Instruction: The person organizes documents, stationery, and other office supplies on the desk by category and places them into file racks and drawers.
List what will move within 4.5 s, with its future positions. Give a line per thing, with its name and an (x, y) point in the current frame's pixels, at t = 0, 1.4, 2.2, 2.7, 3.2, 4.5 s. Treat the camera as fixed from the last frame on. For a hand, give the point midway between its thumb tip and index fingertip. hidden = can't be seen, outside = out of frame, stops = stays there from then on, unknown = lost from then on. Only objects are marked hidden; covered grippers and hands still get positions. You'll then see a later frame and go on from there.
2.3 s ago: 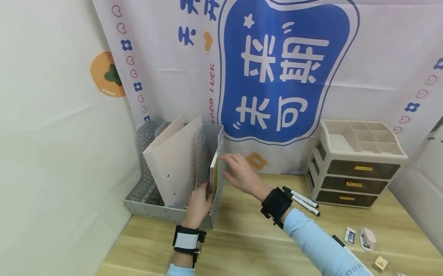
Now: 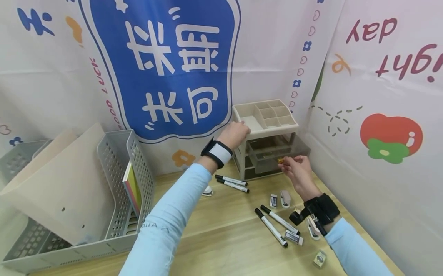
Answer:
white eraser with blue sleeve: (294, 238) (294, 238) (294, 234) (293, 233) (293, 213) (264, 155)
right hand: (284, 158) (285, 201) (291, 237) (290, 232) (288, 208) (258, 149)

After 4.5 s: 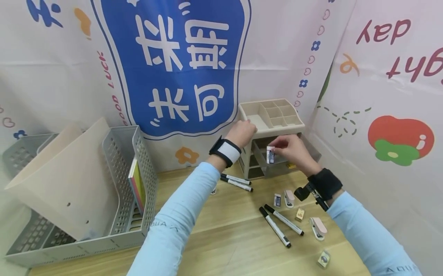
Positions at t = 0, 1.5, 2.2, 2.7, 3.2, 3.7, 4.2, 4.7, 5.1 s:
white eraser with blue sleeve: (271, 155) (267, 168) stops
white eraser with blue sleeve: (278, 200) (278, 200) (278, 200) (276, 201) (275, 197) (275, 198) (278, 200) (283, 172) (277, 150)
right hand: (265, 148) (272, 165) (272, 197) (274, 202) (267, 197) (266, 198) (270, 196) (275, 167) (269, 146)

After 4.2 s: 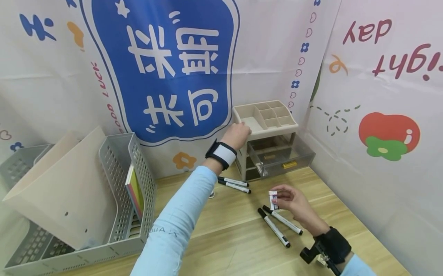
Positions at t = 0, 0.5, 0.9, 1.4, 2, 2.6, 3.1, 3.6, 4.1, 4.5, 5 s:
white eraser with blue sleeve: (273, 200) (277, 172) (270, 150) (266, 161) (265, 166) stops
pale yellow eraser with dark label: (322, 257) (322, 257) (322, 257) (322, 257) (322, 257) (322, 257) (322, 257) (323, 254) (322, 239) (317, 235) (311, 202)
right hand: (266, 196) (268, 167) (263, 147) (259, 159) (261, 160) (284, 162) (315, 234) (313, 255) (312, 238) (311, 228) (303, 197)

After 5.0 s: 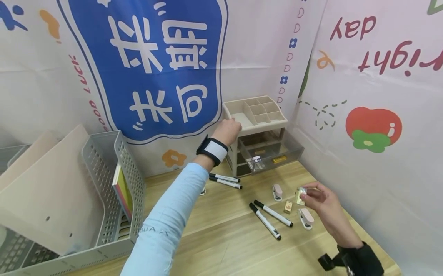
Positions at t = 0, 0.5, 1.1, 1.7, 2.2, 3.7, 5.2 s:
pale yellow eraser with dark label: (301, 196) (285, 154) (264, 153) (264, 159) stops
small tan eraser: (288, 207) (288, 207) (288, 207) (288, 207) (288, 207) (288, 205) (283, 174)
right hand: (293, 192) (279, 151) (257, 151) (258, 158) (258, 150) (282, 205) (276, 170)

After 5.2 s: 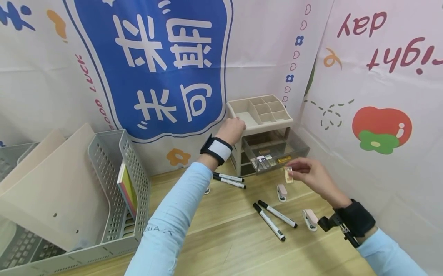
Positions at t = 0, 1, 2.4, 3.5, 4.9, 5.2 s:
translucent drawer with yellow handle: (277, 152) (277, 152) (277, 152) (265, 138) stops
translucent drawer with yellow handle: (264, 152) (264, 152) (264, 152) (264, 152) (273, 167) (273, 165)
small tan eraser: (289, 175) (274, 153) (273, 156) hidden hidden hidden
right hand: (281, 170) (268, 152) (282, 164) (260, 136) (279, 174) (281, 182)

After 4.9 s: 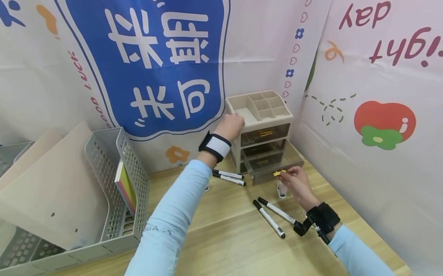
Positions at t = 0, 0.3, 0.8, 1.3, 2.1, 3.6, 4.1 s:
white marker with black cap: (277, 211) (277, 211) (274, 209) (277, 206) (269, 174) (249, 167) (248, 168)
right hand: (279, 171) (281, 179) (272, 211) (274, 210) (263, 176) (245, 167) (253, 189)

